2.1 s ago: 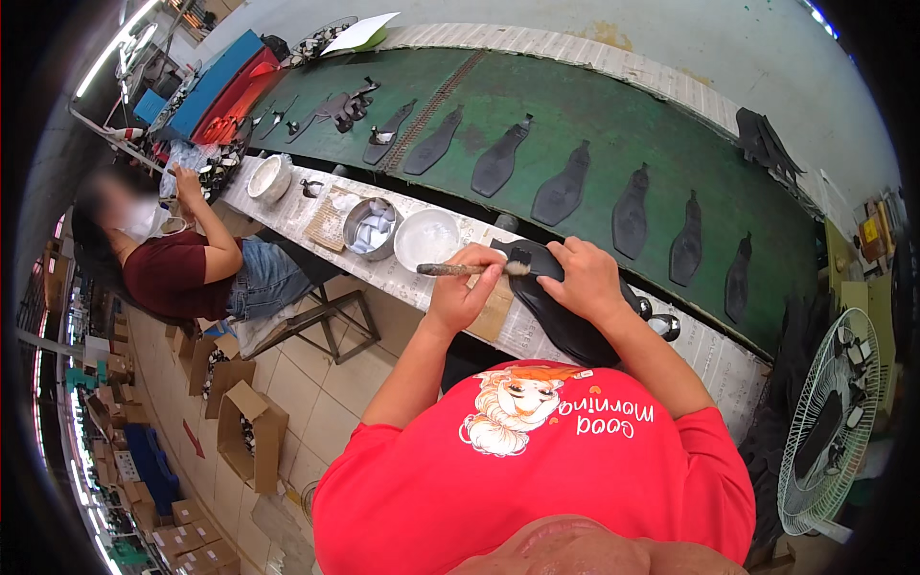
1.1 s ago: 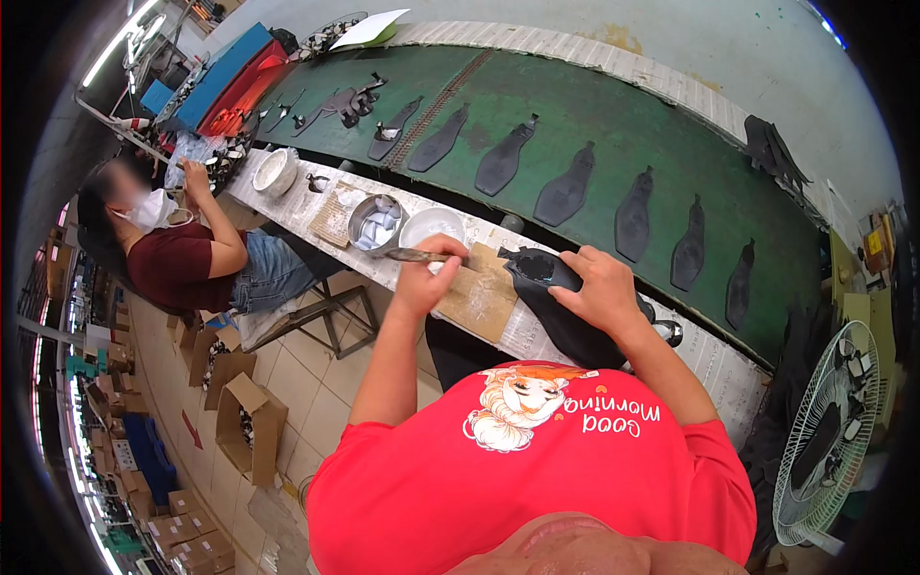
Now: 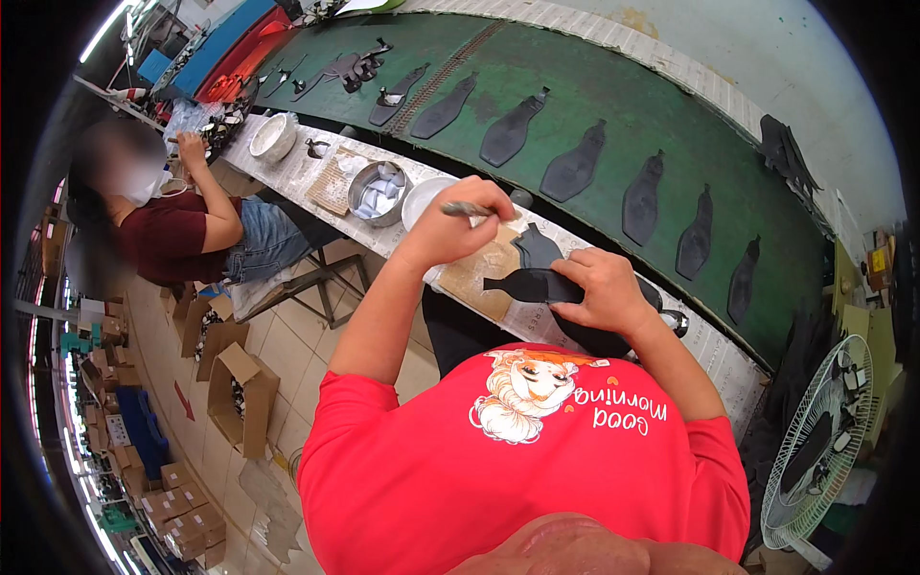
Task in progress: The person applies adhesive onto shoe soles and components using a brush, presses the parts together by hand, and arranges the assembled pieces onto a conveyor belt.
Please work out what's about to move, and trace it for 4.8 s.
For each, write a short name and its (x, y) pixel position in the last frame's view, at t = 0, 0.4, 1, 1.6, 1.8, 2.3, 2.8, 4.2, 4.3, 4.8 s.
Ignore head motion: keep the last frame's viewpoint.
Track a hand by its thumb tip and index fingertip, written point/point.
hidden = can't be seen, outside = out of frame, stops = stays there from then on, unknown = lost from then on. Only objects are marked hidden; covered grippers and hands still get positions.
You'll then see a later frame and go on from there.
glue brush: (474, 210) (480, 202) (503, 226) (486, 215) (491, 224) (460, 224) (423, 236) (386, 240) (399, 223) (436, 191)
black shoe sole: (546, 286) (564, 273) (606, 234) (604, 256) (596, 261) (658, 212) (783, 290) (774, 297) stops
stack of black soles: (582, 319) (582, 319) (582, 319) (582, 319) (582, 319) (582, 319) (582, 319) (547, 280) (543, 280) (565, 261)
left hand: (497, 228)/(506, 226) (513, 209)/(517, 202) (533, 235)/(537, 229) (508, 219)/(517, 219) (504, 233)/(515, 235) (464, 219)/(472, 208) (422, 228)/(428, 217) (382, 210)/(376, 197) (383, 214)/(378, 200) (427, 202)/(420, 181)
right hand: (562, 304)/(560, 269) (568, 294)/(573, 260) (590, 252)/(609, 226) (594, 275)/(605, 246) (593, 280)/(600, 250) (639, 234)/(657, 213) (763, 280)/(788, 289) (541, 316)/(569, 254) (540, 321)/(561, 256) (557, 299)/(584, 240)

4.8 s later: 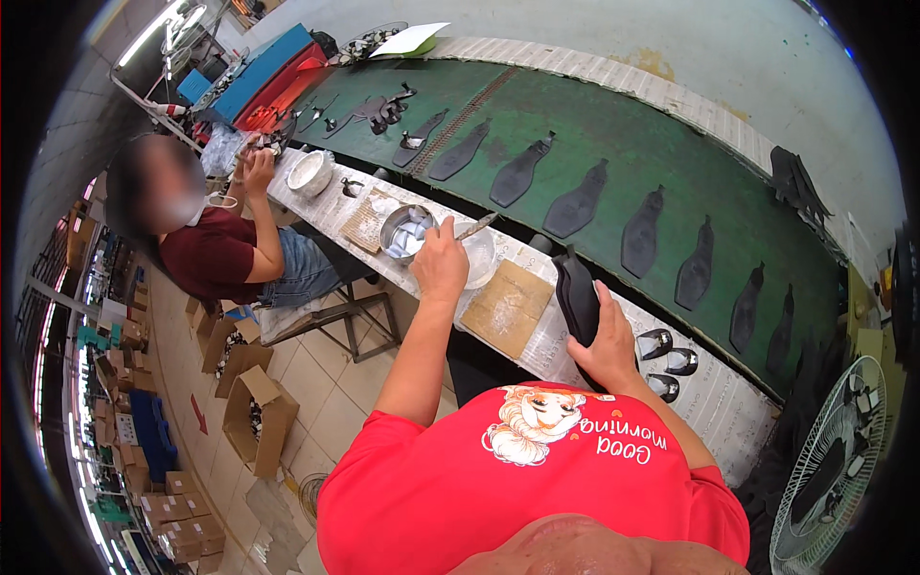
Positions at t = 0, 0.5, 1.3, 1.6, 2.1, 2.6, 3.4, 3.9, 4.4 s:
stack of black soles: (579, 302) (587, 328) (593, 339) stops
black and white heel piece: (653, 344) (653, 344) (651, 341) (684, 287) (676, 277) stops
black and white heel piece: (681, 361) (681, 361) (681, 361) (681, 361) (683, 360) (737, 308) (729, 303) stops
black and white heel piece: (663, 387) (663, 387) (663, 387) (663, 387) (663, 387) (663, 387) (777, 316) (777, 345) (775, 335)
left hand: (455, 244)/(449, 225) (573, 310)/(578, 278) (575, 356)/(580, 347) (561, 371)/(562, 365) (565, 369)/(566, 366) (570, 369)/(570, 366) (554, 352)/(553, 352) (552, 355)/(552, 355) (571, 363)/(568, 361)
right hand: (573, 339)/(599, 283) (586, 339)/(607, 293) (659, 344)/(659, 327) (691, 288)/(694, 273) (689, 372)/(692, 355) (738, 323)/(752, 305) (770, 321)/(778, 318) (760, 337)/(782, 338) (623, 343)/(637, 321)

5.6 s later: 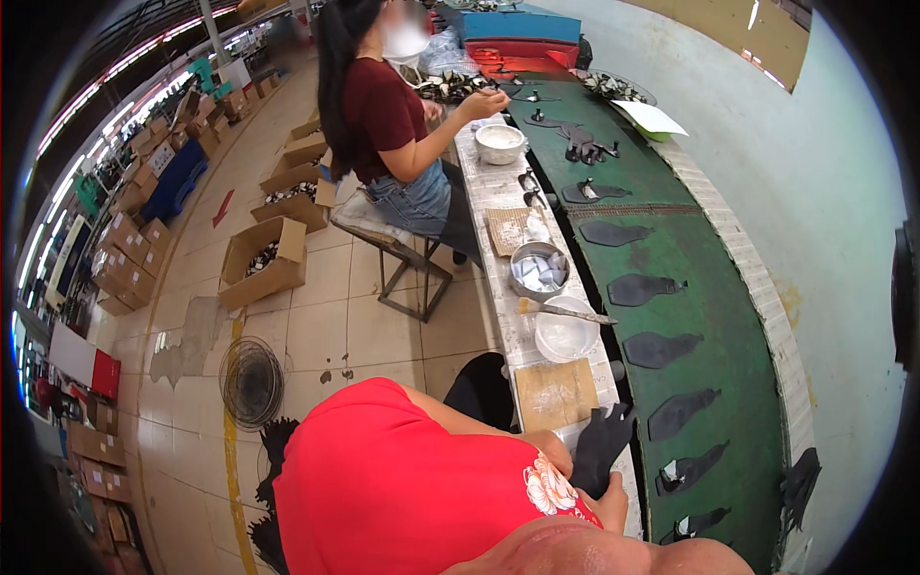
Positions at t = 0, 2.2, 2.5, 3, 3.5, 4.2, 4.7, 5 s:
stack of black soles: (599, 450) (587, 498) (582, 510) (585, 509) (585, 506) (583, 484) stops
small bunch of black soles: hidden hidden hidden outside outside (735, 493) (684, 511) (662, 474)
left hand: (557, 481)/(553, 477) (562, 487)/(597, 476) (550, 494)/(592, 480) (552, 496)/(597, 477) (553, 494)/(592, 478) (585, 470)/(623, 422) (602, 468)/(632, 425) (621, 440)/(632, 428)
right hand: (574, 493)/(605, 481) (592, 505)/(627, 481) outside/(661, 565) outside outside (738, 471)/(774, 466) (712, 475)/(733, 483) (670, 452)/(712, 455)

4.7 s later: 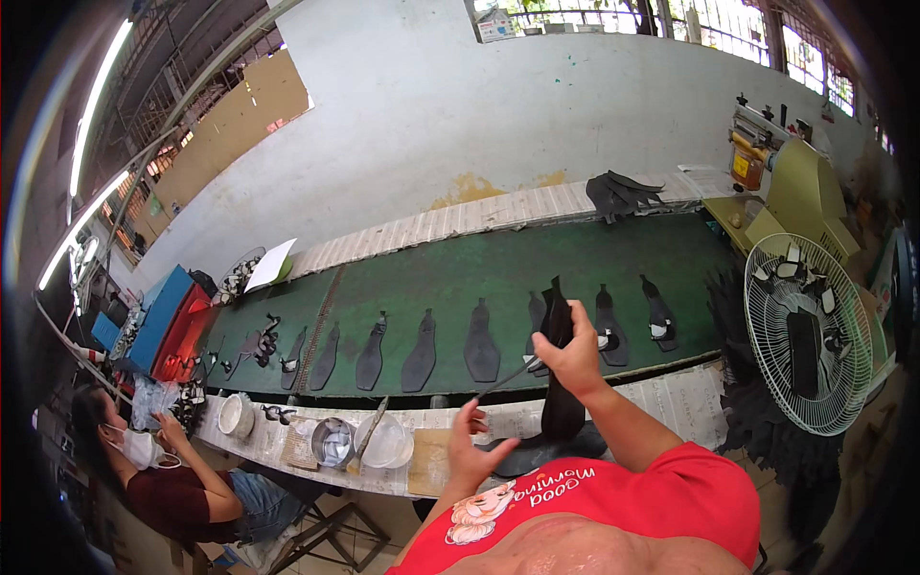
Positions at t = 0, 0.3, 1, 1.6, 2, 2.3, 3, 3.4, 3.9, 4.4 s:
stack of black soles: (543, 451) (543, 451) (543, 451) (543, 451) (543, 451) (528, 455) (528, 441) (560, 442) (559, 450) (557, 450)
small bunch of black soles: (559, 367) (520, 386) (488, 408) (488, 379) (529, 386) (522, 444) hidden hidden hidden hidden
left hand: (510, 436)/(474, 405) (489, 415)/(478, 405) (480, 420)/(476, 410) (463, 403)/(462, 382) (429, 417)/(426, 397) (510, 465)/(487, 419) (532, 458)/(529, 430) (534, 476)/(516, 433) (533, 482)/(517, 444) (519, 476)/(507, 438)
right hand: (529, 338)/(547, 311) (487, 385)/(505, 341) (486, 433)/(487, 375) (494, 425)/(499, 358) (552, 429)/(533, 365) (574, 457)/(542, 409) (572, 439)/(561, 423) (616, 436)/(597, 409) (596, 440)/(591, 420) (637, 359)/(638, 321)

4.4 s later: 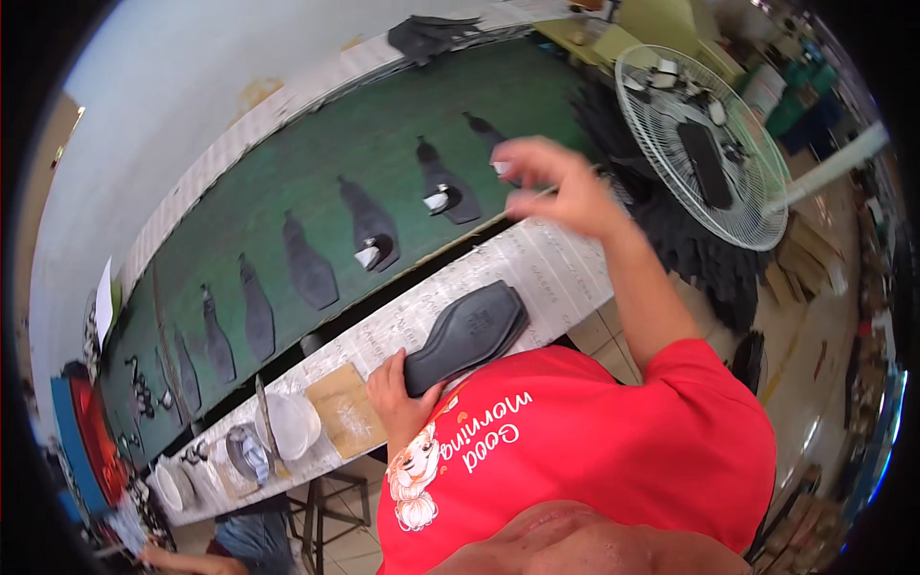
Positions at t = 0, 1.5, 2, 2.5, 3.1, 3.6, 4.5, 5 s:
white wire fan guard tray: (701, 148) (712, 151) (723, 141) (727, 142) (726, 134) (731, 128) (730, 162) (730, 162)
right hand: (522, 209)/(508, 162) (733, 240)/(707, 242) (751, 174)/(715, 186) (766, 190)/(738, 209) (777, 170)/(801, 200) (795, 185)/(801, 210) (626, 151)/(642, 102) (600, 83)/(604, 90)

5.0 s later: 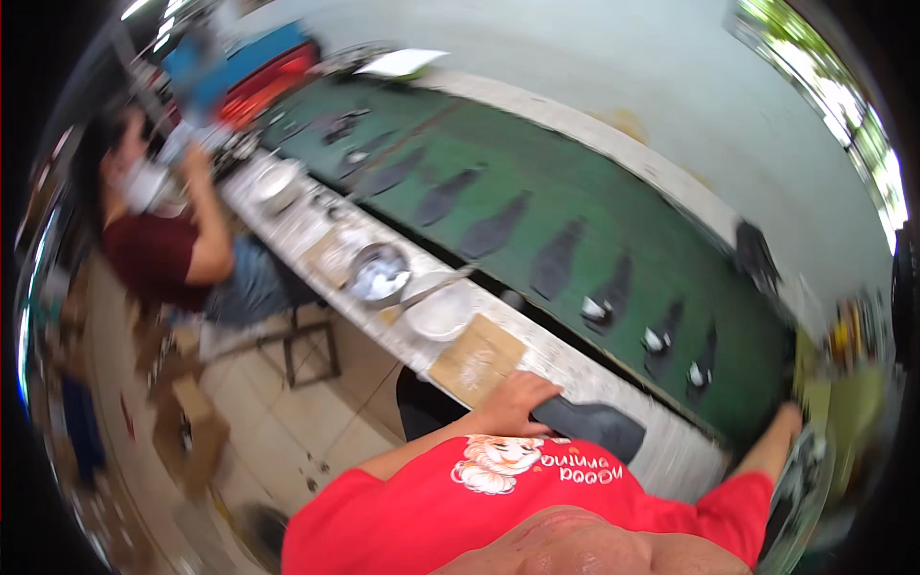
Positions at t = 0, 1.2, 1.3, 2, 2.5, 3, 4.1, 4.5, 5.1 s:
thick bunch of black soles: hidden hidden hidden hidden (785, 302) (595, 331) (589, 355) (592, 369) (591, 378)
left hand: (542, 429)/(553, 391) (544, 421)/(558, 387) (544, 421)/(558, 387) (552, 429)/(560, 387) (548, 430)/(560, 386) (590, 365)/(574, 287) (610, 382)/(618, 319) (614, 392)/(634, 331) (612, 400)/(635, 359)
right hand: (777, 389)/(774, 395) (787, 375)/(790, 378) (786, 372)/(792, 372) (802, 336)/(813, 337) (793, 304)/(799, 290) (590, 359)/(600, 319) (565, 399)/(555, 328) (572, 375)/(579, 330) (570, 382)/(573, 338)

